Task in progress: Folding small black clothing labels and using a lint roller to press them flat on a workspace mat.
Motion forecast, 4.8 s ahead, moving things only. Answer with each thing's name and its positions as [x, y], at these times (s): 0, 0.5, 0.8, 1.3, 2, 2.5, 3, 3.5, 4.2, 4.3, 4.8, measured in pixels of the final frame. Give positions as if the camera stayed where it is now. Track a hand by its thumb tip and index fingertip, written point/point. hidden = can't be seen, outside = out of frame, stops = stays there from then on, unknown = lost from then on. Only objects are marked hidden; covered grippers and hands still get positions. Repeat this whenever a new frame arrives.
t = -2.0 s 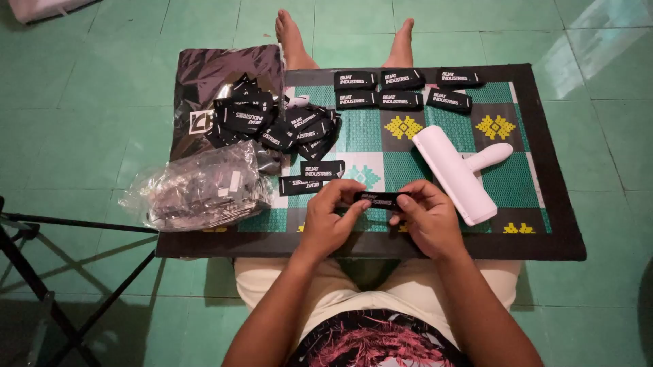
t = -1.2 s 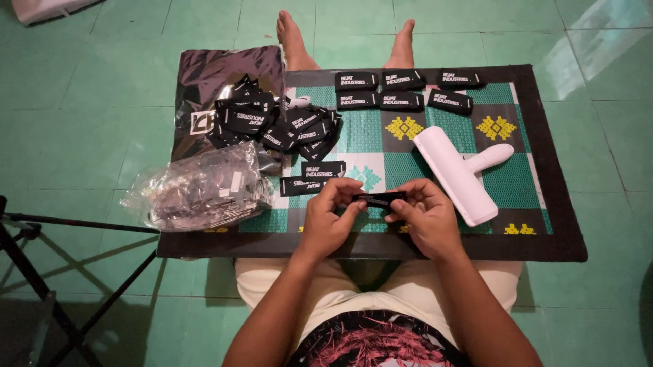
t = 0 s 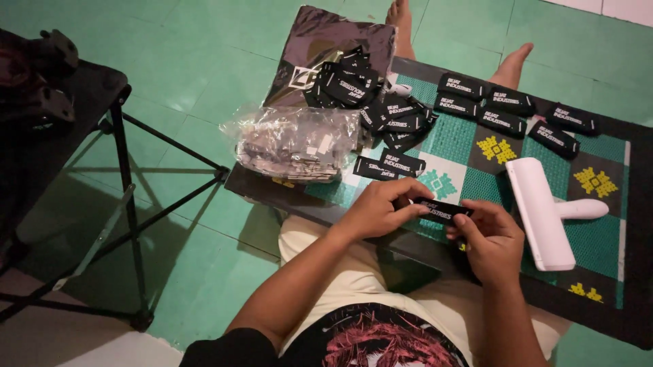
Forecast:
black clothing label with white lettering: [441, 211] [438, 211] [438, 212] [439, 213] [437, 210] [436, 211] [436, 211] [437, 212] [468, 220] stops
left hand: [427, 209]/[432, 194] [424, 206]/[432, 196] [423, 201]/[432, 195] [426, 208]/[434, 197] [426, 205]/[433, 194] [425, 198]/[434, 192] [424, 198]/[438, 190] [424, 199]/[436, 196] [452, 209]/[456, 210] [454, 210]/[456, 209] [461, 218]/[461, 213]
right hand: [458, 218]/[466, 201] [453, 220]/[462, 198] [459, 216]/[462, 201] [455, 213]/[459, 200] [457, 216]/[462, 201] [456, 217]/[461, 200] [456, 217]/[462, 200] [458, 215]/[461, 202] [487, 227]/[483, 221] [488, 225]/[485, 219] [481, 225]/[482, 215]

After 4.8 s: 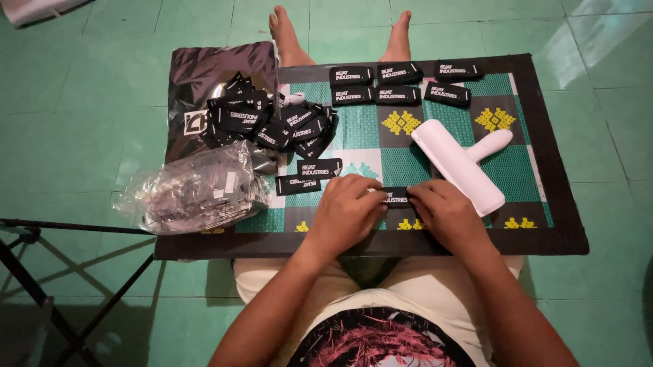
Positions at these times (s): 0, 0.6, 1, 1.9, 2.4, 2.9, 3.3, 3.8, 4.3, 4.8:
white lint roller: [462, 165] [462, 165] [462, 165] [430, 178] [409, 198] [408, 199] [406, 199] [417, 200] [432, 199] [441, 198]
left hand: [385, 204]/[384, 198] [382, 234]/[381, 211] [372, 248]/[376, 213] [365, 262]/[382, 213] [368, 263]/[379, 216] [367, 260]/[375, 216] stops
right hand: [412, 199]/[408, 190] [415, 201]/[412, 192] [421, 206]/[417, 189] [457, 185]/[439, 153] [428, 201]/[406, 188] [398, 212]/[395, 183] [388, 218]/[386, 178] [400, 217]/[397, 177] [413, 217]/[412, 178] [422, 217]/[423, 178]

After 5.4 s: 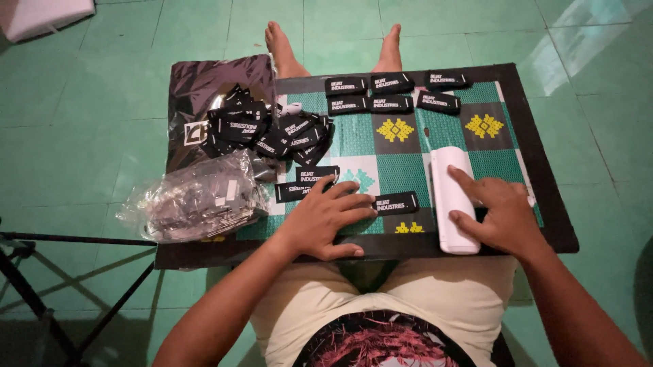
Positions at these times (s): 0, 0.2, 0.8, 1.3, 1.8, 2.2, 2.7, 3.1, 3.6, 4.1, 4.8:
white lint roller: [459, 199] [450, 194] [406, 204] [404, 206] [407, 205] [416, 204] [432, 205] [451, 204] [415, 223] [412, 225] [436, 225]
right hand: [455, 215]/[451, 169] [443, 208]/[441, 157] [389, 217]/[382, 177] [386, 217]/[379, 178] [390, 217]/[383, 179] [398, 217]/[392, 179] [413, 216]/[409, 179] [433, 219]/[433, 171] [399, 236]/[391, 188] [394, 237]/[387, 192] [415, 235]/[414, 194]

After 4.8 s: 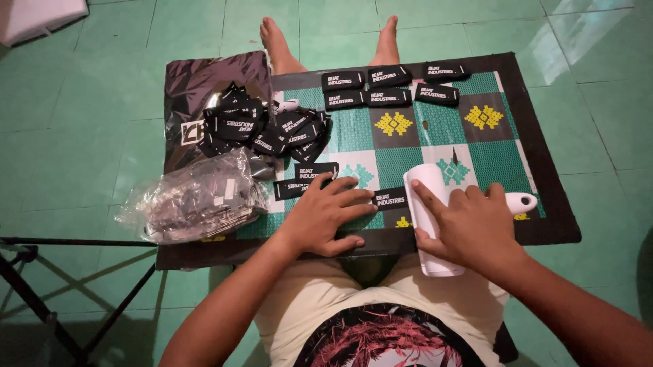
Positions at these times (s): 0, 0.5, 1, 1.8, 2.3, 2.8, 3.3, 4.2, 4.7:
white lint roller: [439, 218] [462, 201] [402, 181] [421, 180] [435, 179] [459, 176] [400, 178] [429, 178] [453, 175]
right hand: [418, 229]/[415, 188] [449, 206]/[454, 155] [380, 187]/[374, 150] [400, 185]/[395, 150] [412, 183]/[410, 149] [450, 179]/[445, 137] [380, 182]/[370, 145] [407, 181]/[403, 149] [439, 180]/[432, 145]

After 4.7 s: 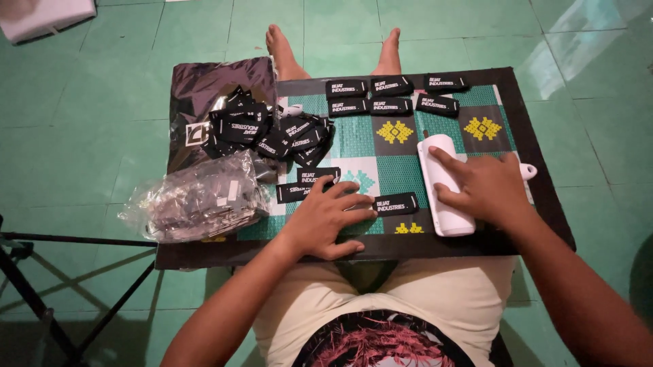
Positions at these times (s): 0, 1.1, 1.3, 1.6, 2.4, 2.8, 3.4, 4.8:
black clothing label with white lettering: [394, 205] [390, 204] [390, 204] [389, 205] [393, 204] [393, 203] [390, 204] [390, 187]
white lint roller: [452, 183] [403, 186] [407, 186] [419, 185] [460, 181] stops
left hand: [364, 248]/[373, 216] [362, 248]/[368, 217] [362, 249]/[368, 217] [362, 248]/[369, 217] [364, 249]/[371, 215] [364, 249]/[371, 215] [362, 250]/[369, 215] [373, 224]/[366, 210]
right hand: [439, 187]/[432, 154] [381, 186]/[374, 156] [387, 188]/[380, 158] [399, 187]/[391, 157] [460, 179]/[452, 144] [463, 173]/[467, 139] [400, 206]/[409, 181] [403, 199]/[408, 178]

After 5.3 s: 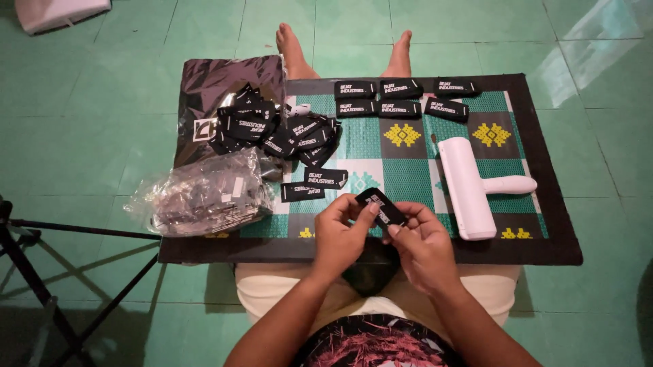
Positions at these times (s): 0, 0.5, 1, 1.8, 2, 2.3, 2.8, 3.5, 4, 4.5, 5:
black clothing label with white lettering: [381, 209] [380, 224] [377, 212] stops
left hand: [374, 205]/[369, 211] [377, 224]/[373, 222] [367, 218]/[366, 209] [359, 212]/[361, 203] [362, 215]/[363, 206] [358, 213]/[360, 206] [357, 212]/[359, 204] [360, 212]/[361, 202] [356, 212]/[361, 207] stops
right hand: [391, 230]/[398, 208] [386, 230]/[389, 200] [397, 203]/[396, 193] [391, 207]/[392, 206] [394, 206]/[393, 208] [391, 210]/[392, 196] [392, 215]/[388, 199] [393, 209]/[388, 197] [393, 210]/[388, 199] [393, 211]/[391, 197] [395, 211]/[393, 196]

